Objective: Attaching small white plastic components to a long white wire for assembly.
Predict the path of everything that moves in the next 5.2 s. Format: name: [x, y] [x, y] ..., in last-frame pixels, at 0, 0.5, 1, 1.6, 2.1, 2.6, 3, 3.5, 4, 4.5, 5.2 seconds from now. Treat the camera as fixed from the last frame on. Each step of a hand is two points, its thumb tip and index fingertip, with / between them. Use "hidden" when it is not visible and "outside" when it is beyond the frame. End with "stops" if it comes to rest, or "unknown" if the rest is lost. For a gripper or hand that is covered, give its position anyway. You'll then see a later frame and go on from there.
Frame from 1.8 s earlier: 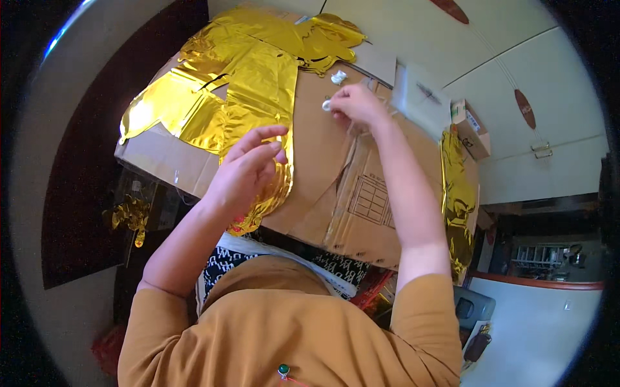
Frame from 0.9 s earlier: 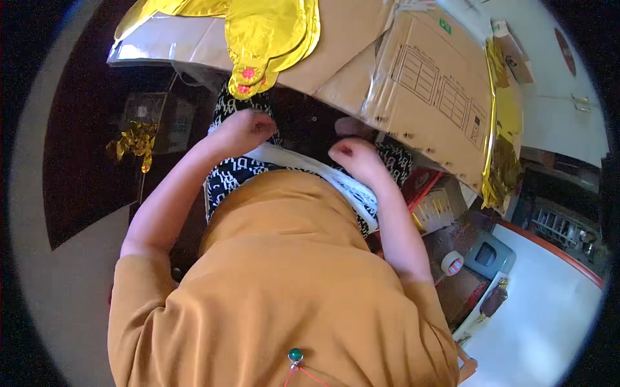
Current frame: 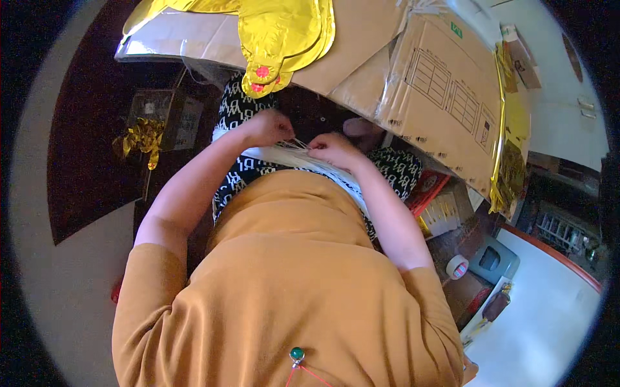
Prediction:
white ribbon strand: [298, 144] [304, 140] [335, 156] [378, 125] [413, 158] [405, 125] [392, 107] [386, 38] [387, 9] [375, 24] [412, 76]
left hand: [291, 137]/[289, 135] [294, 132]/[293, 131] [322, 171]/[317, 168] [373, 80]/[385, 79] [366, 183]/[365, 182] [375, 126]/[376, 127] [397, 118]/[394, 125] [382, 49]/[387, 48] [359, 7]/outside [308, 10]/outside [392, 85]/[398, 77]
right hand: [309, 155]/[310, 150] [315, 146]/[318, 144] [334, 163]/[325, 143] [367, 216]/[375, 211] [421, 140]/[427, 141] [413, 151]/[414, 151] [410, 130]/[405, 130] [410, 117]/[405, 118] [466, 165]/[460, 159] [531, 247]/[519, 238] [429, 119]/[407, 110]

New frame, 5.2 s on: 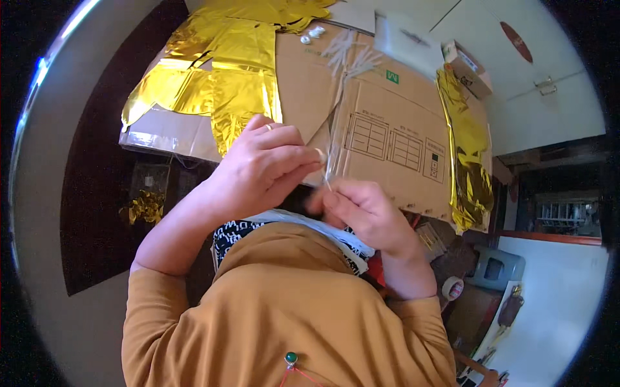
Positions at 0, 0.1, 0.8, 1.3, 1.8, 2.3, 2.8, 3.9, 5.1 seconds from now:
white ribbon strand: [323, 163] [322, 178] [339, 191] [330, 177] [323, 157] [314, 140] [312, 130] [315, 130] [319, 151]
left hand: [311, 172]/[313, 166] [305, 184]/[306, 182] [317, 193]/[327, 190] [314, 179]/[322, 178] [312, 168]/[319, 167] [310, 155]/[315, 155] [309, 148]/[320, 149] [310, 143]/[325, 147] [318, 170]/[324, 165]
right hand: [336, 191]/[325, 187] [345, 175]/[338, 182] [342, 150]/[339, 152] [344, 164]/[342, 169] [331, 162]/[330, 168] [330, 170]/[328, 175] [327, 178]/[326, 177] [324, 146]/[328, 151] [348, 170]/[341, 160]

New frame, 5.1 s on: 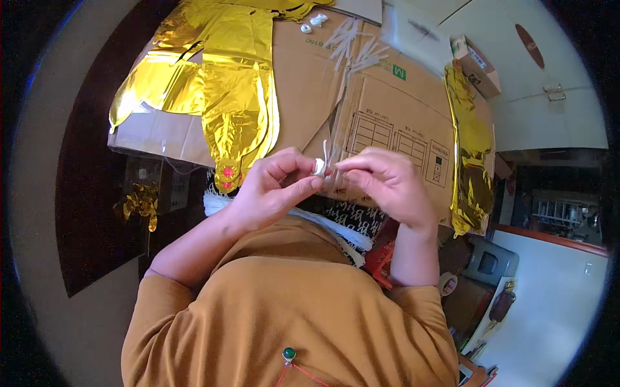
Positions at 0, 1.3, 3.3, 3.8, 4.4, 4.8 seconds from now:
white ribbon strand: [320, 167] [302, 29] hidden [307, 24] stops
white ribbon strand: hidden hidden [290, 225] [302, 252] [313, 251] [316, 265]
left hand: [318, 181]/[324, 174] [249, 130]/[257, 123] [279, 233]/[280, 228] [276, 275]/[282, 273] [290, 254]/[297, 250] [293, 267]/[299, 264]
right hand: [349, 181]/[343, 170] [306, 42]/[309, 38] [290, 233]/[291, 211] [312, 250]/[314, 247] [326, 259]/[327, 259] [316, 232]/[323, 230]

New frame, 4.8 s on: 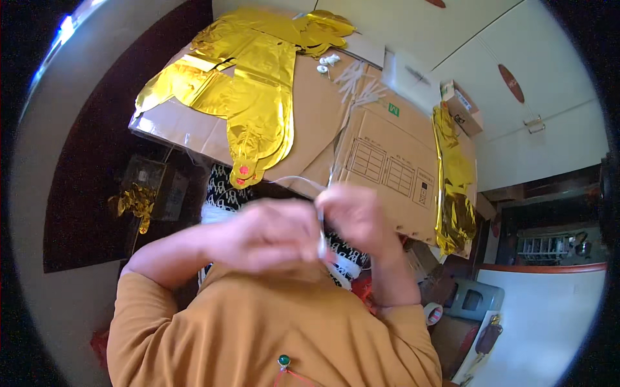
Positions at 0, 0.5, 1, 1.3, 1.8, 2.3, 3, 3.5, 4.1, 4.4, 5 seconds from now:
white ribbon strand: [322, 244] [326, 238] [329, 233] [307, 213] [312, 218] [333, 247] [317, 181] [331, 229] [313, 184] [315, 178] [327, 198]
left hand: [303, 242]/[309, 239] [306, 241]/[314, 241] [314, 231]/[319, 233] [305, 227]/[305, 230] [308, 232]/[306, 236] [313, 236]/[316, 238] [314, 205]/[321, 208] [324, 231]/[330, 232] [320, 199]/[332, 200] [317, 191]/[330, 191] [323, 206]/[331, 207]
right hand: [323, 215]/[329, 216] [332, 203]/[336, 204] [339, 194]/[337, 198] [321, 220]/[320, 220] [323, 208]/[326, 209] [335, 202]/[334, 203] [333, 229]/[335, 229] [339, 199]/[337, 206] [326, 202]/[326, 205] [321, 207]/[324, 210] [335, 187]/[340, 189]

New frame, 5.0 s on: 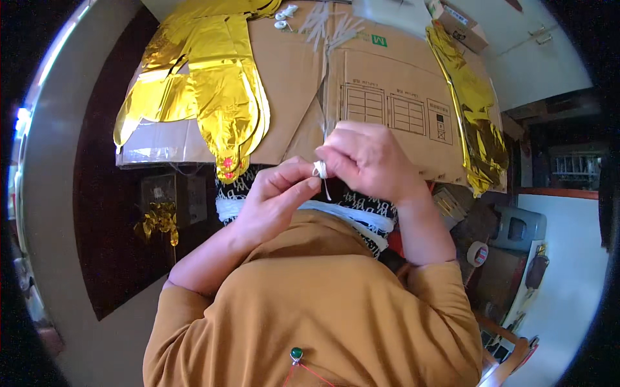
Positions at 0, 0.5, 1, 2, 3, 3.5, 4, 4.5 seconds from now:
white ribbon strand: [320, 169] [315, 165] [313, 205] [308, 248] [273, 186] [260, 9] hidden hidden
left hand: [317, 180]/[328, 177] [304, 167]/[320, 173] [319, 215]/[318, 215] [310, 252]/[318, 254] [288, 197]/[296, 194] [245, 130]/[252, 123] [261, 208]/[266, 208] [276, 198]/[274, 194]
right hand: [325, 154]/[332, 154] [326, 186]/[331, 179] [325, 207]/[321, 192] [321, 251]/[320, 241] [299, 193]/[300, 182] [282, 28]/[291, 27] [323, 166]/[325, 166] [301, 200]/[303, 197]

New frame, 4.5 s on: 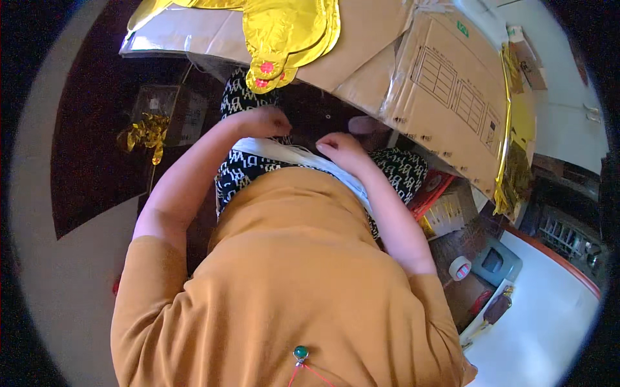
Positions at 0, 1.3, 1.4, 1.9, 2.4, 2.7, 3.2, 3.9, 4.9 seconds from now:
white ribbon strand: hidden [300, 145] [300, 140] [323, 151] [380, 120] [356, 97] [386, 127] [326, 59] [382, 130]
left hand: [291, 137]/[289, 133] [292, 141]/[289, 138] [293, 134]/[291, 130] [312, 150]/[312, 142] [341, 133]/[334, 121] [330, 42]/[363, 66] [333, 127]/[347, 120] [324, 102]/[345, 99] [353, 129]/[353, 136]
right hand: [317, 148]/[319, 147] [311, 143]/[311, 140] [312, 142]/[311, 140] [336, 152]/[335, 153] [400, 137]/[365, 146] [357, 165]/[366, 159] [403, 159]/[399, 158] [368, 123]/[372, 124] [377, 104]/[379, 103]

